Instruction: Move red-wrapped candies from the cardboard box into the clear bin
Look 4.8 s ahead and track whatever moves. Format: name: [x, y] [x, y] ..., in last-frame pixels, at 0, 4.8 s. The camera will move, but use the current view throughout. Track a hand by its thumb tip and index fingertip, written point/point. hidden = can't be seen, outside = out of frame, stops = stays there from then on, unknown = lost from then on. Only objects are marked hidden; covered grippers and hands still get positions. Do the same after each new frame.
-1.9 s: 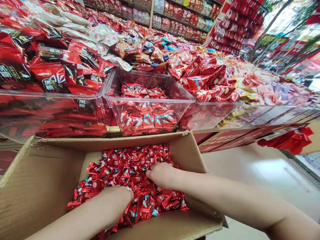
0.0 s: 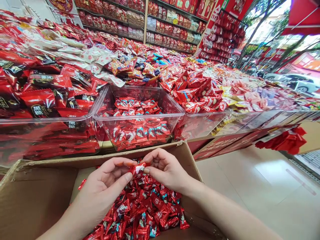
open cardboard box of candies: [113, 197] [120, 201]
right hand: [145, 170]/[146, 164] [212, 213]/[198, 204]

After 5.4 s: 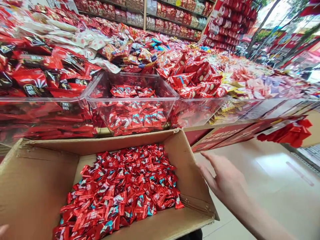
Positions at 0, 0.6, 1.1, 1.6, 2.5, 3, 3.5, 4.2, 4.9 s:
red-wrapped candy: hidden hidden [134, 150] [138, 131] [117, 43] hidden hidden hidden hidden
red-wrapped candy: hidden hidden hidden hidden hidden hidden hidden [120, 124] [128, 131]
right hand: [194, 167]/[195, 164] [143, 159]/[139, 158] [132, 160]/[128, 150] [138, 131]/[134, 117] [110, 47]/[121, 60] [133, 76]/[137, 75] [134, 82]/[137, 78] [117, 134]/[127, 125] [125, 139]/[129, 130]

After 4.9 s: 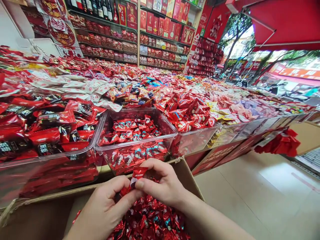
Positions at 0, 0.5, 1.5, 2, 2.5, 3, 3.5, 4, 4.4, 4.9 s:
red-wrapped candy: [138, 176] [125, 134] hidden hidden hidden hidden hidden hidden hidden hidden
red-wrapped candy: [125, 190] [137, 217] [140, 191] [138, 190] [141, 184] [141, 183] [142, 186] [141, 125] [139, 134] hidden
left hand: [143, 193]/[139, 200] [134, 221]/[146, 197] [145, 192]/[135, 172] [141, 203]/[143, 173] [140, 190]/[138, 173] [139, 186]/[134, 172] [137, 183]/[133, 171] [140, 194]/[145, 188] [148, 213]/[153, 221] outside/[144, 236]
right hand: [137, 189]/[139, 176] [125, 144]/[127, 139] [128, 142]/[135, 139] [128, 213]/[143, 195] [142, 188]/[148, 179] [148, 185]/[147, 178] [142, 196]/[140, 181] [141, 135]/[141, 125] [140, 152]/[143, 145] [129, 125]/[133, 132]

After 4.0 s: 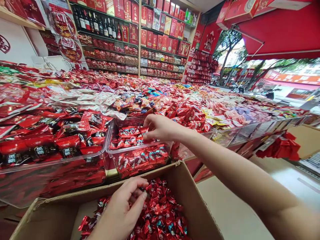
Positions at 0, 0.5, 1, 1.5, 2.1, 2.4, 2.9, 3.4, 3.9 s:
red-wrapped candy: [146, 131] [143, 139] hidden hidden hidden hidden hidden hidden hidden
red-wrapped candy: hidden hidden hidden hidden hidden hidden [153, 192] [156, 182] [154, 187]
left hand: [146, 192]/[149, 187] [152, 210]/[157, 217] outside/[149, 238] outside outside [155, 238]/[152, 239] [151, 201]/[153, 188] [152, 187]/[146, 190] [152, 185]/[149, 188]
right hand: [146, 139]/[145, 130] [144, 155]/[147, 149] [135, 131]/[138, 136] [153, 239]/[148, 223] outside [158, 228]/[151, 218] [150, 206]/[148, 188] [155, 190]/[156, 176] [157, 181]/[156, 177]

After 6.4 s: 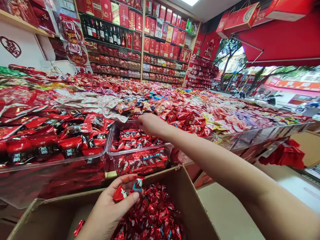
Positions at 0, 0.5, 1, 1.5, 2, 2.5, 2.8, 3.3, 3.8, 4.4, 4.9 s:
red-wrapped candy with blue patch: [138, 185] [143, 187] [144, 188] [144, 189] [144, 190] [145, 191] [144, 191] [143, 190] [144, 193] [143, 201] [148, 129]
red-wrapped candy with white patch: [120, 193] [124, 196] [118, 203] [115, 206] [113, 207] [116, 212] [114, 205] [115, 196] [115, 197] [121, 202] [121, 191]
left hand: [140, 191]/[134, 178] [144, 192]/[138, 183] [139, 193]/[134, 177] [133, 198]/[137, 193] [130, 195]/[137, 196] [135, 201]/[143, 192] [134, 198]/[137, 192] [137, 187]/[135, 187] [139, 191]/[135, 188] [143, 195]/[140, 190] [123, 190]/[130, 176]
right hand: [140, 126]/[140, 130] [139, 185]/[142, 185] [150, 183]/[148, 181] [152, 201]/[156, 190] [154, 199]/[158, 191] [152, 196]/[154, 188] [151, 198]/[154, 192] [153, 189]/[154, 187] [149, 195]/[150, 188] [143, 209]/[144, 198] [150, 135]/[151, 129]

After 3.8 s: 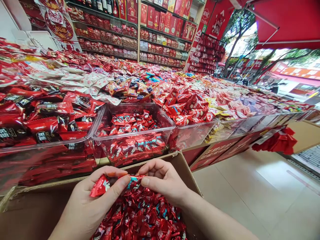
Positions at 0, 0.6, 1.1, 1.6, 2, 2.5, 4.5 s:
red-wrapped candy with blue patch: [134, 181] [135, 189] [141, 112] hidden hidden hidden hidden
red-wrapped candy with white patch: [101, 186] [109, 191] [107, 180] [107, 180] [120, 175] [133, 181] hidden
left hand: [130, 179]/[126, 176] [134, 183]/[132, 178] [111, 179]/[119, 164] [99, 169]/[118, 156] [119, 171]/[123, 156] [127, 170]/[132, 164] outside/[128, 231]
right hand: [140, 184]/[142, 176] [134, 197]/[136, 185] [143, 118]/[144, 112] [139, 116]/[141, 116] [115, 198]/[123, 185] [140, 183]/[129, 181] [146, 238]/[143, 228]

